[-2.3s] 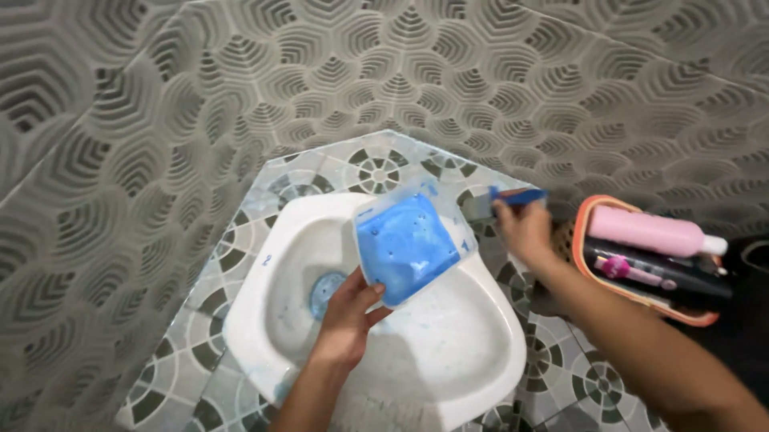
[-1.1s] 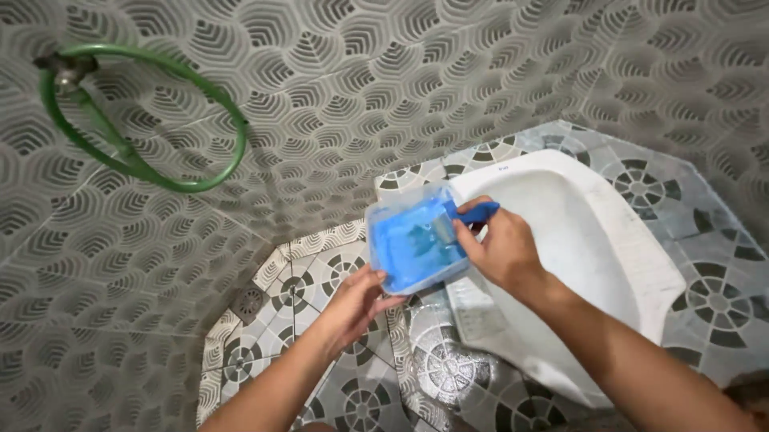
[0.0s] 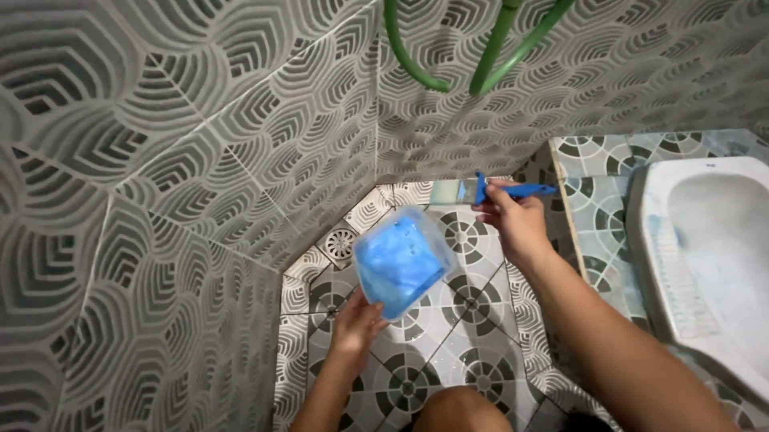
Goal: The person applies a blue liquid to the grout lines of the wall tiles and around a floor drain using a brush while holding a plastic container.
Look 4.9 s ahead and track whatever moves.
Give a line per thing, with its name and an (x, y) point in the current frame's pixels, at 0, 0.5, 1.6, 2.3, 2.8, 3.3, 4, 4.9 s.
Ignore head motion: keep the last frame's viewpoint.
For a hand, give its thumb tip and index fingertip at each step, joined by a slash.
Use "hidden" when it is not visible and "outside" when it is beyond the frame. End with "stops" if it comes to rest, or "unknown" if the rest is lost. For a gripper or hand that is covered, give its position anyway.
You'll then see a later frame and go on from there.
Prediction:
clear plastic container of blue liquid: (402, 262) (345, 260) (324, 276) (322, 291) (317, 298) (310, 307) (319, 308) (329, 307)
blue-handled paintbrush: (490, 191) (414, 156) (383, 170) (390, 161) (352, 185) (312, 208) (351, 184) (320, 210)
left hand: (381, 303)/(375, 281) (335, 305)/(330, 289) (320, 319)/(309, 303) (318, 337)/(307, 325) (315, 344)/(303, 332) (306, 353)/(295, 340) (315, 356)/(306, 343) (326, 354)/(318, 341)
right hand: (493, 186)/(491, 182) (417, 154)/(419, 151) (386, 164)/(381, 170) (390, 160)/(386, 167) (348, 182)/(345, 184) (309, 207)/(309, 208) (347, 189)/(347, 187) (318, 215)/(319, 211)

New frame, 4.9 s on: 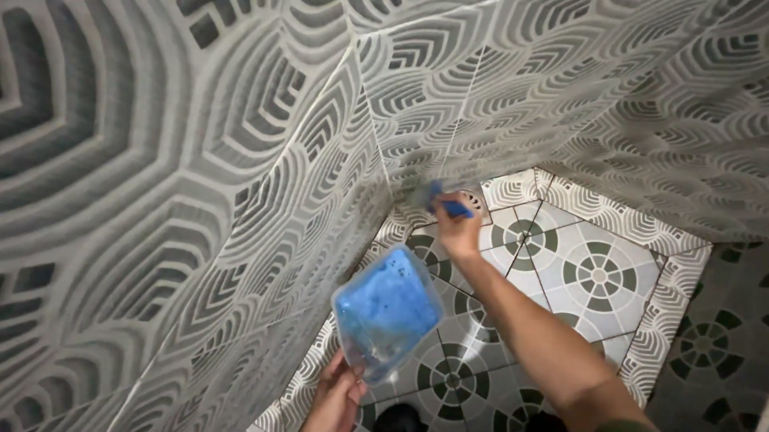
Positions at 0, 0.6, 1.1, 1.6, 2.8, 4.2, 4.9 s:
clear plastic container of blue liquid: (387, 313) (385, 314) (396, 315) (413, 316) (411, 315) (424, 302) (389, 322)
blue-handled paintbrush: (441, 200) (412, 211) (441, 206) (473, 209) (536, 204) (514, 257) (495, 203)
left hand: (357, 369)/(356, 340) (350, 368)/(350, 339) (365, 368)/(363, 340) (382, 368)/(379, 334) (377, 366)/(374, 340) (395, 350)/(396, 319) (358, 373)/(358, 342)
right hand: (435, 204)/(439, 201) (418, 223)/(411, 215) (455, 221)/(444, 209) (468, 202)/(466, 202) (540, 194)/(538, 197) (510, 261)/(514, 252) (488, 210)/(492, 204)

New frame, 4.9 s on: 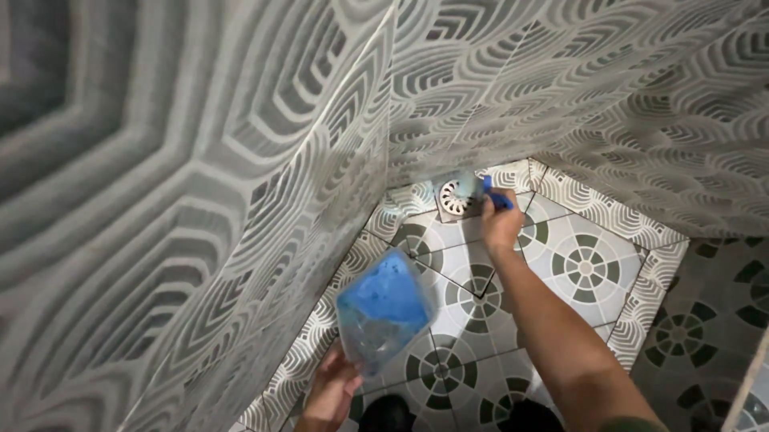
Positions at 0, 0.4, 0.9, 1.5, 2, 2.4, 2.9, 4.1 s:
clear plastic container of blue liquid: (384, 312) (393, 308) (398, 310) (408, 310) (425, 318) (437, 307) (429, 315) (451, 314)
blue-handled paintbrush: (489, 192) (434, 199) (469, 216) (493, 201) (566, 196) (523, 204) (563, 193) (601, 229)
left hand: (355, 364)/(354, 333) (360, 364)/(354, 332) (365, 366)/(362, 337) (378, 364)/(374, 331) (395, 372)/(392, 332) (408, 357)/(409, 329) (397, 365)/(394, 332) (420, 365)/(415, 323)
right hand: (482, 199)/(486, 193) (438, 209)/(437, 203) (470, 228)/(468, 224) (492, 213)/(494, 207) (562, 199)/(564, 197) (526, 225)/(532, 204) (552, 197)/(557, 193) (596, 244)/(596, 231)

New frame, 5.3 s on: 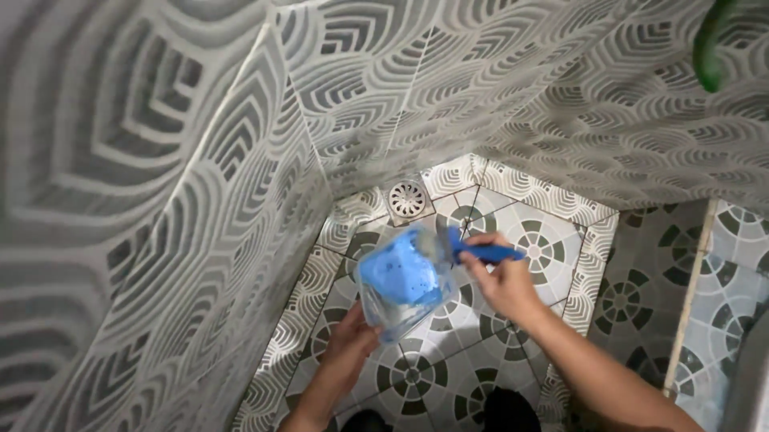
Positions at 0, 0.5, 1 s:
clear plastic container of blue liquid: (405, 281) (395, 285) (377, 296)
blue-handled paintbrush: (466, 250) (441, 258) (432, 204)
left hand: (379, 331)/(377, 296) (371, 337)/(361, 298) (352, 350)/(350, 317)
right hand: (465, 257)/(470, 244) (442, 263)/(442, 252) (435, 216)/(435, 208)

